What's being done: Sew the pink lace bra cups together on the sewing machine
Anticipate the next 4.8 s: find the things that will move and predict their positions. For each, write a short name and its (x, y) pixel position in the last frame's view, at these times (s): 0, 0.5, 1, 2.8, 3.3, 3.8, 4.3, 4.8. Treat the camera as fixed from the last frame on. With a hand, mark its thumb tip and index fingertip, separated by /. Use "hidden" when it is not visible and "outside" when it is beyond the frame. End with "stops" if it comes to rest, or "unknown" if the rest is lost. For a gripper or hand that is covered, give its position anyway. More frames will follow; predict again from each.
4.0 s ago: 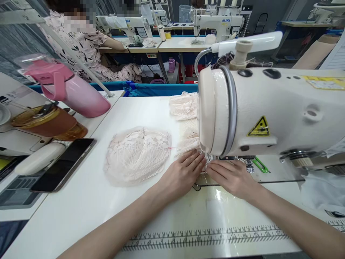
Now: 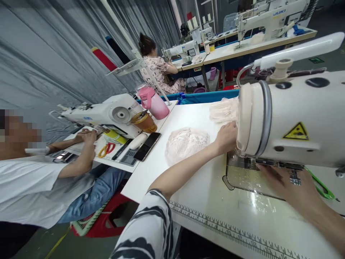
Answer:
pink lace bra cup: (187, 145) (188, 145) (247, 194) (241, 178) (237, 175) (240, 172) (244, 172) (243, 174)

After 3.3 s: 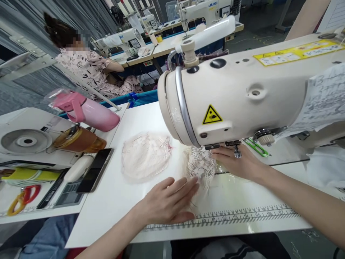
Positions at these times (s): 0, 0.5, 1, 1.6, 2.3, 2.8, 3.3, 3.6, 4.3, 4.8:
pink lace bra cup: (201, 168) (204, 164) (211, 166) (210, 167) (212, 166) (210, 162) (207, 158) (207, 157) (209, 156) (210, 153)
left hand: (197, 207)/(203, 189) (193, 166)/(202, 162) (200, 164)/(209, 160) (200, 169)/(211, 156) (205, 167)/(213, 152) (199, 169)/(210, 157) (196, 168)/(207, 154) (200, 169)/(207, 154) (203, 169)/(207, 154) (204, 167)/(207, 152)

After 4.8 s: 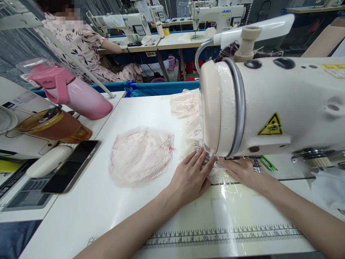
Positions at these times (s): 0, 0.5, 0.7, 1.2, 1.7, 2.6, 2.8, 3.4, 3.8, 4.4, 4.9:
pink lace bra cup: (208, 158) (208, 159) (207, 158) (205, 159) (204, 163) (208, 168) (208, 167) (210, 167) (212, 169) (208, 165) (208, 163)
left hand: (209, 175)/(214, 158) (209, 171)/(212, 168) (207, 168)/(211, 167) (206, 177)/(208, 178) (210, 182)/(203, 189) (202, 177)/(215, 161) (204, 176)/(214, 160) (209, 175)/(214, 160) (210, 177)/(215, 160) (204, 170)/(210, 168) (204, 165)/(208, 166)
right hand: (227, 166)/(217, 161) (228, 166)/(215, 162) (227, 166)/(214, 163) (221, 173)/(215, 175) (221, 184)/(218, 190) (218, 182)/(214, 186) (220, 180)/(216, 186) (228, 172)/(223, 180) (227, 168)/(227, 171) (223, 171)/(214, 174) unknown

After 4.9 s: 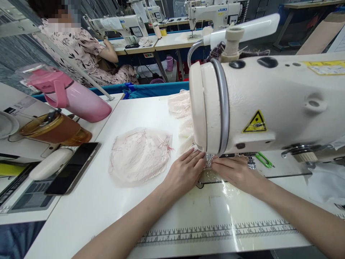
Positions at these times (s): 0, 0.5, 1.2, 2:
pink lace bra cup: (206, 162) (205, 159) (203, 154) (203, 156)
left hand: (202, 164)/(205, 164) (204, 169)/(211, 159) (206, 169)/(212, 157) (208, 169)/(212, 158)

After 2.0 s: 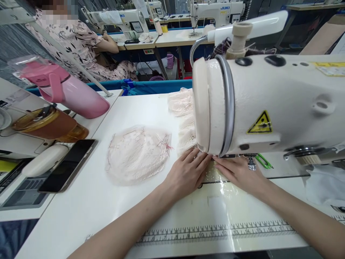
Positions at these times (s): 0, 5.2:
pink lace bra cup: (139, 154) (204, 167)
left hand: (207, 169)/(211, 158) (219, 199)/(222, 188)

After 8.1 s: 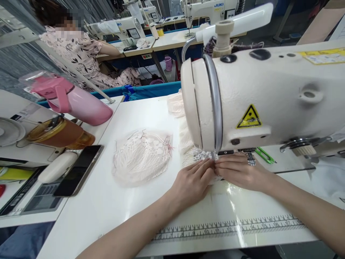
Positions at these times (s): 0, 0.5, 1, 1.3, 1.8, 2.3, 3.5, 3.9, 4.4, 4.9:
pink lace bra cup: (204, 161) (205, 162) (208, 162) (209, 163) (208, 161) (208, 160) (208, 160) (209, 160) (211, 160) (207, 159)
left hand: (208, 176)/(215, 175) (196, 172)/(208, 168) (205, 171)/(213, 159) (207, 171)/(215, 158) (209, 171)/(215, 158) (204, 168)/(212, 164) (207, 172)/(210, 158) (209, 172)/(210, 158) (210, 171)/(216, 160) (206, 169)/(210, 160)
right hand: (223, 171)/(217, 173) (221, 170)/(209, 172) (224, 164)/(215, 166) (225, 162)/(216, 164) (227, 156)/(217, 164) (226, 162)/(213, 161) (224, 166)/(215, 166) (225, 163)/(218, 161) (229, 163)/(219, 160) unknown

